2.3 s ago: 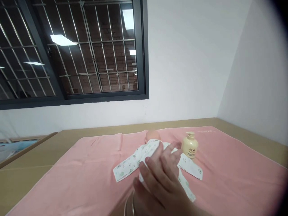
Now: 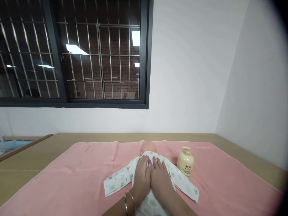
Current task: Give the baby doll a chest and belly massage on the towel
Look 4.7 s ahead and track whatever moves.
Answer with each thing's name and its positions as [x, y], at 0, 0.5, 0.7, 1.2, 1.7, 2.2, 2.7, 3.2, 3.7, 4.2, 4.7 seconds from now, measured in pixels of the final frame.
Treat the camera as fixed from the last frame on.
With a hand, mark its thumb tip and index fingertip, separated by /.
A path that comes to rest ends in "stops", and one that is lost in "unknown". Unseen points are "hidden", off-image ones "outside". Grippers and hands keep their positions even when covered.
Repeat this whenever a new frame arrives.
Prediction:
right hand: [150, 170]/[149, 159] [154, 159]/[150, 154] [154, 166]/[155, 156] [154, 164]/[155, 154] [155, 163]/[154, 154] [156, 164]/[154, 160] [156, 164]/[154, 154] [156, 165]/[155, 157] [156, 165]/[152, 158] [156, 163]/[155, 155] [156, 163]/[155, 155]

